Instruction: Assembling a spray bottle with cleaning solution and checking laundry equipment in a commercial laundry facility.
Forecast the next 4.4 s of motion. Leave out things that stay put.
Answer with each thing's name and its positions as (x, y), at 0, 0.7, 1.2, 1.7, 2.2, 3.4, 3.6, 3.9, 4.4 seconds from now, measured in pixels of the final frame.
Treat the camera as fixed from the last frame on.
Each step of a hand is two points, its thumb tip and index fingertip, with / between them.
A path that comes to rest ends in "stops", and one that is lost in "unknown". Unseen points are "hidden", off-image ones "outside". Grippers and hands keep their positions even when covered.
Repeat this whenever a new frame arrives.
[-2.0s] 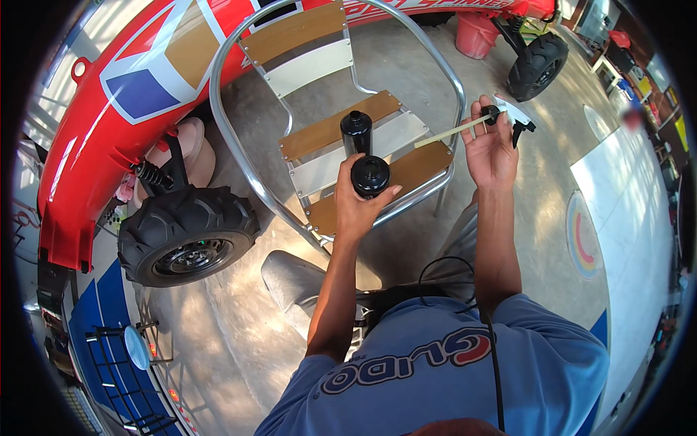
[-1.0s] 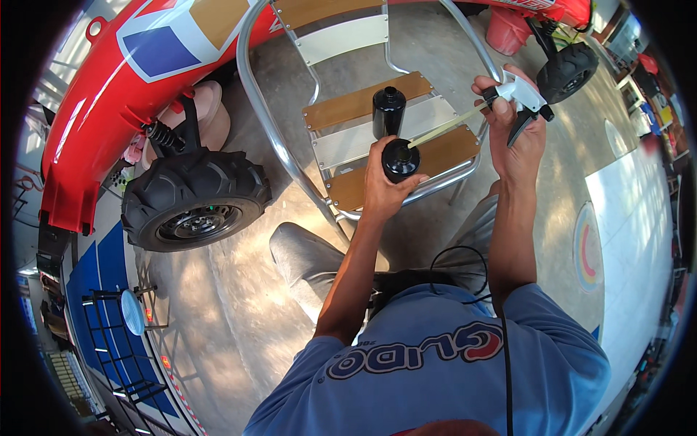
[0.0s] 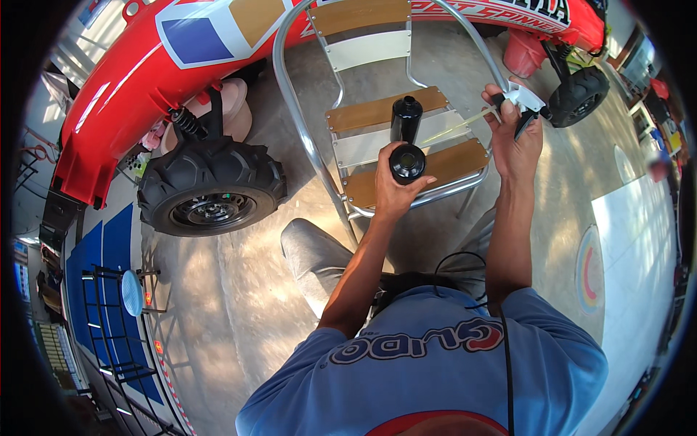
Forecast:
white and black trigger spray head with yellowish tube: (521, 100) (525, 99) (522, 98) (521, 88) (500, 69) (515, 74) (516, 78) (515, 78) (499, 74)
left hand: (435, 179)/(400, 144) (431, 172)/(395, 144) (429, 173)/(396, 145) (429, 171)/(393, 144) (430, 172)/(395, 145) (439, 176)/(407, 140) (442, 178)/(411, 140) (438, 176)/(415, 137) (439, 172)/(417, 136)
right hand: (507, 102)/(510, 81) (514, 103)/(516, 81) (512, 104)/(510, 84) (509, 88)/(509, 75) (488, 68)/(491, 62) (503, 75)/(501, 64) (505, 79)/(504, 66) (504, 81)/(502, 66) (485, 81)/(488, 61)

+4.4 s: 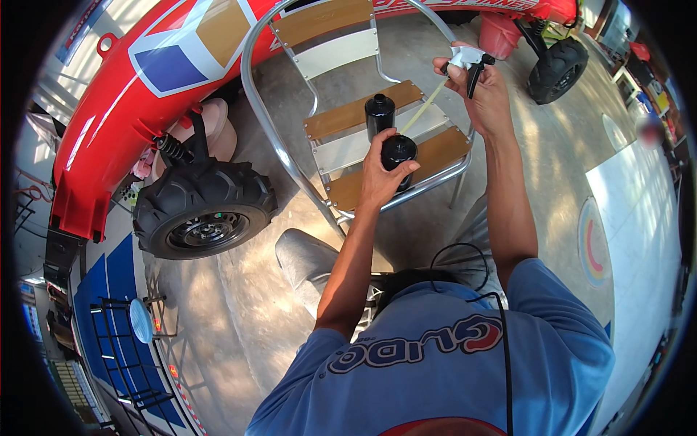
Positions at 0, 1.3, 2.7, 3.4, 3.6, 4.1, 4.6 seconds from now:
white and black trigger spray head with yellowish tube: (466, 58) (410, 93) (409, 78) (408, 63) (408, 60) (408, 49) (412, 43)
left hand: (420, 165)/(394, 132) (402, 118)/(410, 117) (409, 123)/(410, 128) (408, 129)/(409, 135) stops
right hand: (452, 67)/(454, 46) (400, 106)/(387, 79) (399, 89)/(393, 68) (400, 74)/(393, 53) (399, 70)/(392, 49) (401, 62)/(394, 41) (404, 54)/(397, 34)

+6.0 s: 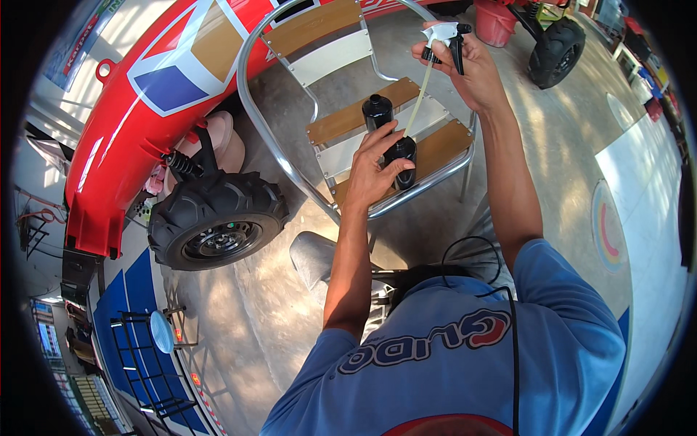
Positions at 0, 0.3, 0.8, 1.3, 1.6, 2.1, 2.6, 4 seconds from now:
white and black trigger spray head with yellowish tube: (442, 35) (443, 34) (452, 34) (457, 38) (455, 38) (463, 39) (476, 43) (458, 24)
left hand: (416, 166)/(402, 135) (413, 173)/(398, 137) (407, 150)/(391, 123) (403, 130)/(387, 117) (401, 133)/(390, 121) (397, 143)/(390, 119) (399, 142)/(391, 118) (293, 251)/(319, 244)
right hand: (435, 43)/(427, 27) (437, 44)/(427, 26) (446, 43)/(435, 25) (452, 47)/(439, 31) (451, 46)/(438, 32) (460, 42)/(448, 34) (474, 44)/(463, 39) (463, 22)/(450, 21)

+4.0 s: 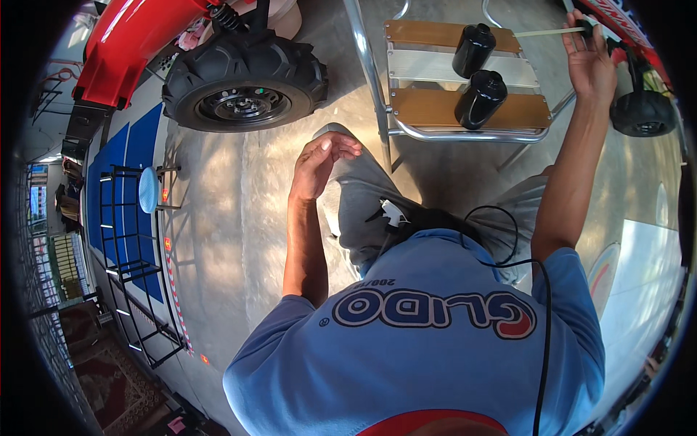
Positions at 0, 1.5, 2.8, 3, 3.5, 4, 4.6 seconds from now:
white and black trigger spray head with yellowish tube: (594, 26) (595, 34) (591, 33) (599, 40) outside (499, 1) (481, 23)
left hand: (324, 140)/(353, 144) (324, 148)/(322, 144) (329, 132)/(316, 144) (339, 144)/(320, 155) (329, 144)/(316, 153) (367, 144)/(367, 134) (465, 56)/(447, 24)
right hand: (600, 29)/(587, 18) (596, 36)/(583, 24) (596, 36)/(580, 22) (600, 41)/(591, 28) outside (488, 3)/outside (475, 31)/(475, 11)

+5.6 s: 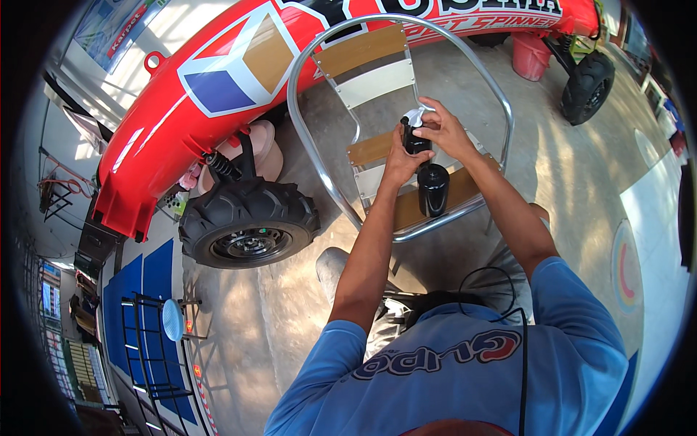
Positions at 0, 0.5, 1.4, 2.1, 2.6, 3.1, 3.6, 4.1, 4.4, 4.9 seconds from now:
left hand: (434, 155)/(402, 122) (434, 154)/(401, 125) (434, 155)/(399, 125) (437, 157)/(404, 124) (433, 157)/(398, 123) (435, 158)/(400, 122) (429, 162)/(395, 119) (407, 178)/(387, 141) (338, 262)/(335, 240) (408, 329)/(398, 330)
right hand: (419, 135)/(418, 101) (424, 136)/(432, 102) (424, 133)/(424, 98) (431, 131)/(435, 98) (420, 134)/(422, 102) (420, 134)/(420, 108) (457, 149)/(450, 134) (453, 205)/(437, 161) (445, 209)/(439, 168) (438, 205)/(435, 177)

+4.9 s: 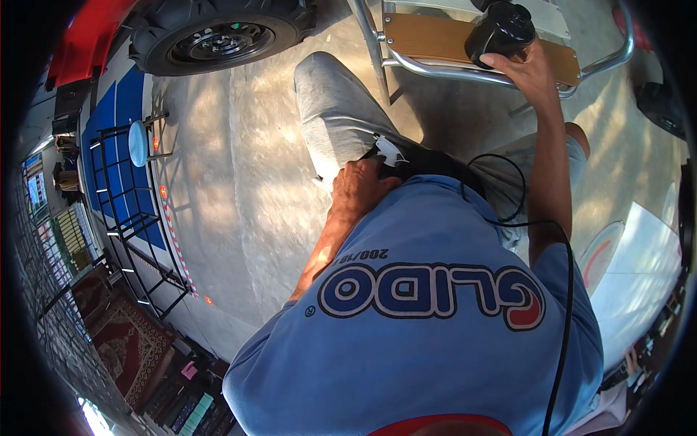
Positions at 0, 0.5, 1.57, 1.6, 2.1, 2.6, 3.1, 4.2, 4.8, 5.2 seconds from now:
black plastic bottle: (500, 34) (512, 47) hidden hidden hidden hidden hidden hidden hidden hidden
white and black trigger spray head with clear tube: (388, 152) (360, 179) hidden hidden hidden hidden hidden hidden hidden hidden
left hand: (390, 179)/(378, 174) (350, 217)/(342, 219) unknown
right hand: (488, 55)/(497, 24) (490, 69)/(508, 27) unknown

